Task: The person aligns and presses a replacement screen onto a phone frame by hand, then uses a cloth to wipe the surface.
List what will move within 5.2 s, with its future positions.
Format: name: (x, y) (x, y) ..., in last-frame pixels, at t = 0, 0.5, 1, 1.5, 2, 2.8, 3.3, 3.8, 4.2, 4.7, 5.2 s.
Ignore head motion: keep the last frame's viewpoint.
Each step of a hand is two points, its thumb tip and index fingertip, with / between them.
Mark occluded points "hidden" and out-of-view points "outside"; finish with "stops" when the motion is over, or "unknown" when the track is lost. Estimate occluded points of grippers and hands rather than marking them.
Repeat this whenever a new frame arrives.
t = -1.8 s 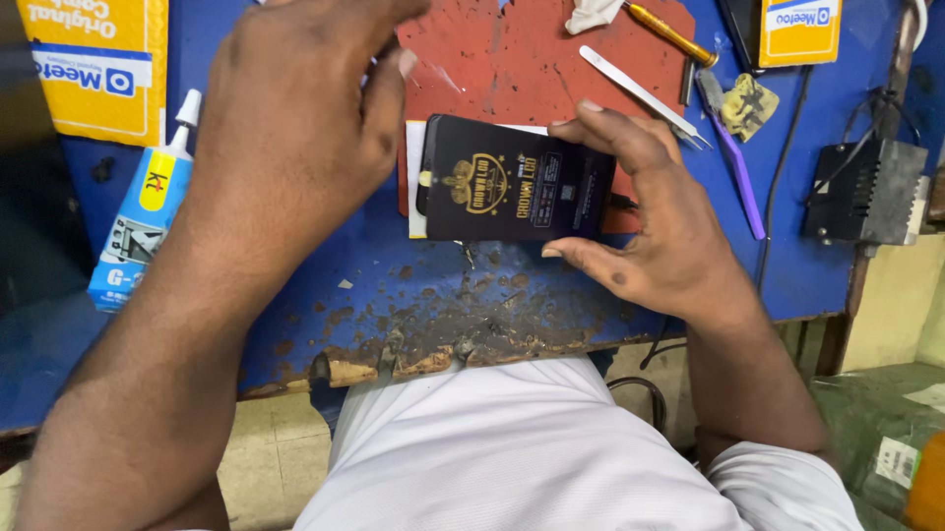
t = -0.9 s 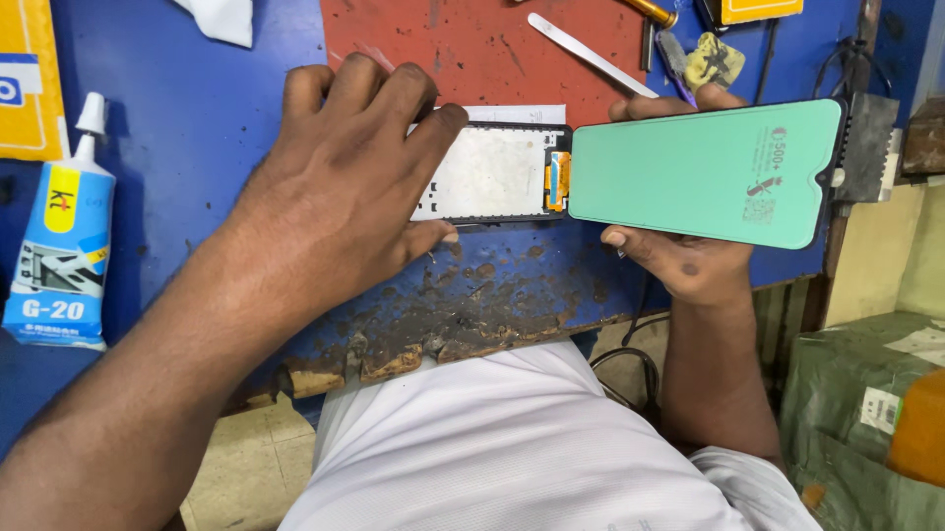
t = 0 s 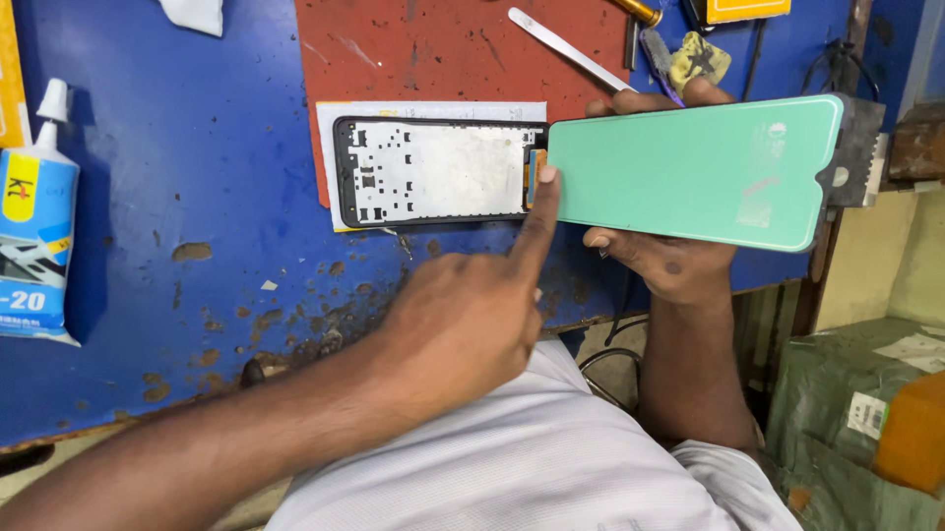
replacement phone screen: (694, 173) (676, 176) (669, 176) (676, 177) (656, 181) (554, 143) (469, 143) (447, 145) (441, 145) stops
phone frame: (440, 171) (440, 171) (440, 171) (440, 171) (440, 171) (440, 171) (440, 171) (440, 171) (444, 148) (441, 150) (437, 143)
left hand: (527, 310)/(528, 173) (606, 429)/(697, 362) (576, 337)/(574, 203) (555, 275)/(535, 146) (608, 438)/(716, 400) (427, 229)/(408, 116) (443, 237)/(425, 14) (392, 217)/(366, 8) (381, 216)/(363, 28) (380, 224)/(367, 40) (353, 184)/(343, 12)
right hand: (588, 242)/(689, 87) (580, 237)/(670, 101) (573, 225)/(665, 95) (575, 238)/(672, 97) (565, 238)/(644, 108) (525, 220)/(598, 80) (497, 219)/(553, 63) (521, 217)/(573, 66) (522, 215)/(566, 70) (521, 225)/(515, 165) (518, 222)/(514, 164)

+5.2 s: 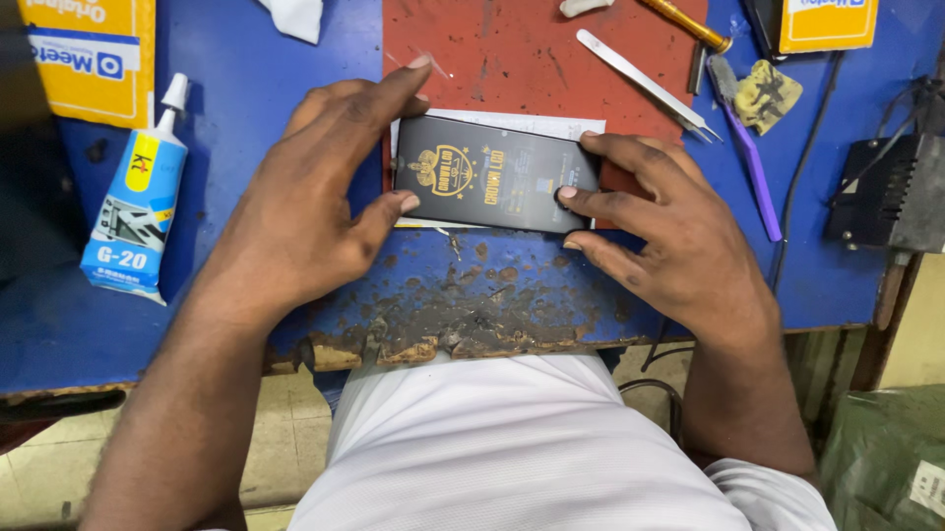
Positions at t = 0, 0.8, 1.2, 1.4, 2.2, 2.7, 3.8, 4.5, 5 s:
replacement phone screen: (495, 176) (498, 176) (497, 173) (502, 180) (552, 108) (583, 89) (615, 75) (573, 76) (566, 102)
phone frame: (495, 178) (498, 179) (497, 176) (501, 182) (551, 111) (581, 93) (614, 79) (575, 80) (569, 106)
white folded paper: (509, 122) (509, 122) (509, 122) (509, 122) (504, 131) (483, 205) stops
black charging cable: hidden hidden hidden hidden (611, 371) (537, 329) stops
silver tweezers: (644, 83) (644, 83) (644, 83) (644, 83) (644, 83) (622, 54) (733, 12) (768, 19) (768, 19)
left hand: (414, 210)/(421, 62) (429, 226)/(427, 74) (430, 215)/(422, 59) (411, 173)/(380, 26) (456, 115)/(468, 14) (491, 134)/(520, 66) (476, 103)/(507, 74) (489, 124)/(515, 92) (483, 134)/(516, 105)
right hand: (568, 254)/(568, 198) (556, 237)/(571, 194) (552, 243)/(566, 186) (552, 251)/(578, 201) (531, 237)/(592, 177) (656, 79)/(666, 45) (726, 85)/(768, 48) (625, 108)/(623, 54) (647, 92)/(664, 67)

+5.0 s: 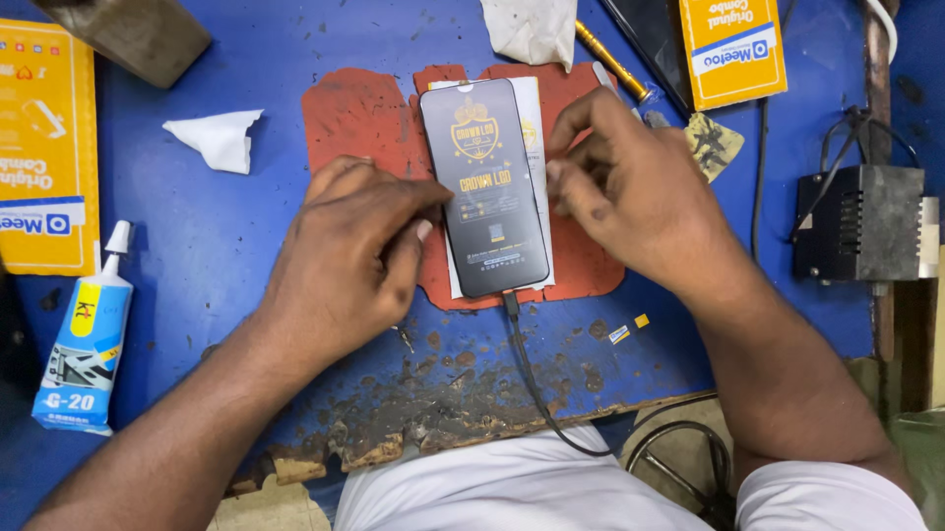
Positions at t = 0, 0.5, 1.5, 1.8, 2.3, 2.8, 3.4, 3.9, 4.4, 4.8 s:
replacement phone screen: (484, 187) (476, 198) (461, 212) stops
left hand: (418, 225)/(441, 197) (398, 207)/(421, 174) (408, 200)/(410, 187) (421, 214)/(425, 182) (438, 244)/(441, 193) (419, 212)/(416, 199) (423, 218)/(421, 199) stops
right hand: (556, 167)/(565, 145) (551, 187)/(551, 160) (550, 205)/(543, 187) (546, 204)/(541, 188) (541, 206)/(536, 190) (544, 207)/(536, 190) (539, 206)/(531, 189) stops

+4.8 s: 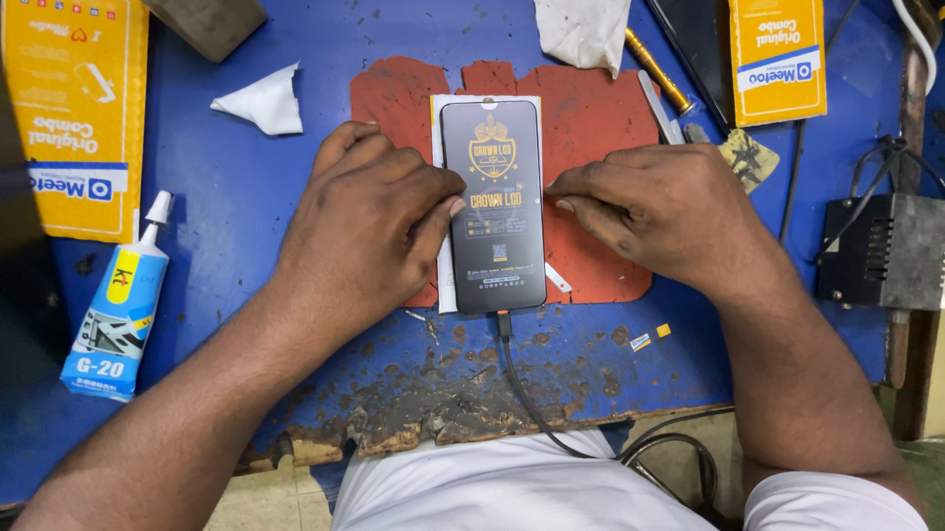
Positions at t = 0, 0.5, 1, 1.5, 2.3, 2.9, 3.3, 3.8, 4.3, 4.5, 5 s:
left hand: (454, 207)/(457, 196) (454, 207)/(454, 193) (447, 207)/(449, 189) (444, 203)/(441, 183) (437, 200)/(434, 190) (443, 205)/(432, 199) stops

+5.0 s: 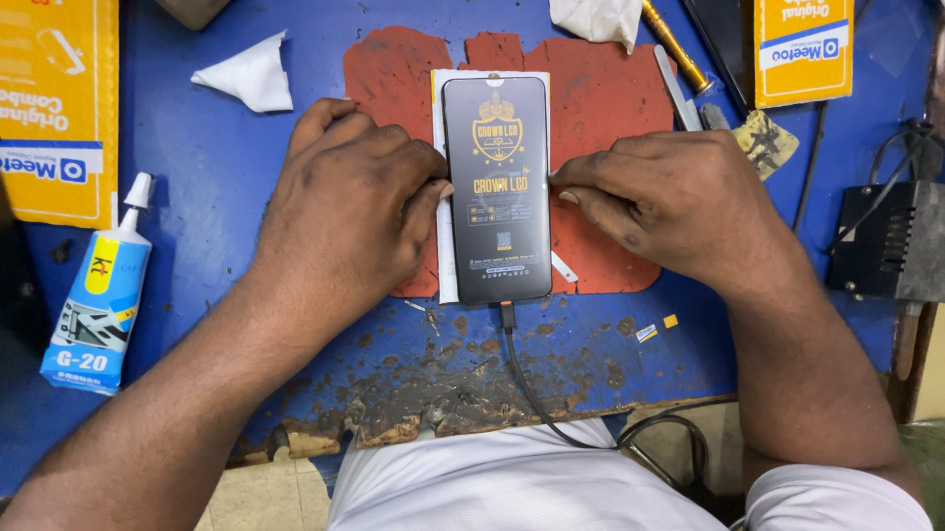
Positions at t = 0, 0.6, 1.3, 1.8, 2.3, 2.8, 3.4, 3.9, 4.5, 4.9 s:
right hand: (572, 198)/(571, 179) (572, 200)/(568, 179) (572, 199)/(571, 181) (569, 202)/(569, 183) (573, 205)/(570, 183) (570, 203)/(571, 185) (578, 193)/(566, 171) (571, 205)/(551, 184) (573, 203)/(552, 182) (583, 192)/(560, 177)

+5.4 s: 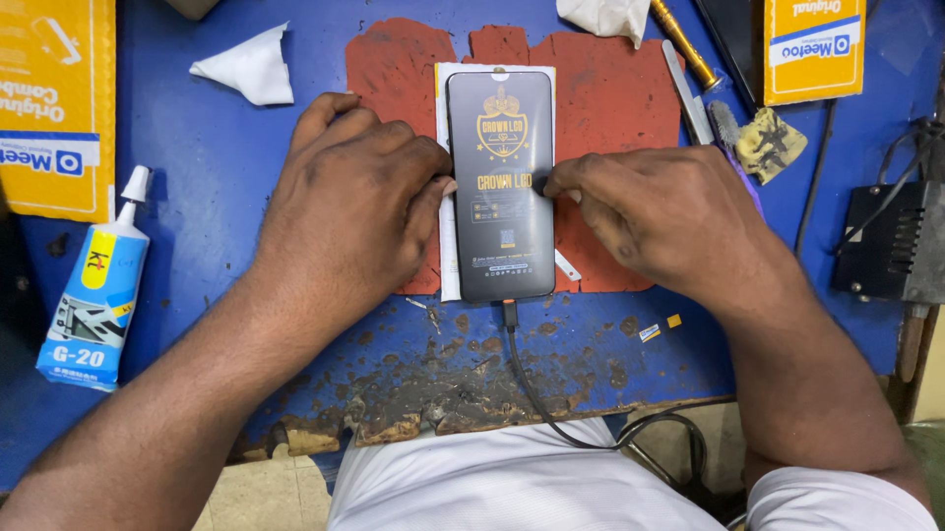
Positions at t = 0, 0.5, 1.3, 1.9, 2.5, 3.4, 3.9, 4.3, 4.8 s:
left hand: (447, 188)/(437, 177) (447, 188)/(437, 177) (446, 191)/(437, 178) (445, 192)/(437, 177) (445, 192)/(439, 178) (457, 195)/(438, 183) (453, 194)/(439, 183) (456, 194)/(439, 183) (504, 268)/(519, 214)
right hand: (574, 192)/(558, 177) (583, 192)/(560, 180) (595, 180)/(576, 169) (585, 197)/(555, 188) (598, 211)/(560, 189) (591, 202)/(566, 185) (615, 191)/(586, 178) (582, 186)/(579, 176) (584, 186)/(588, 174)

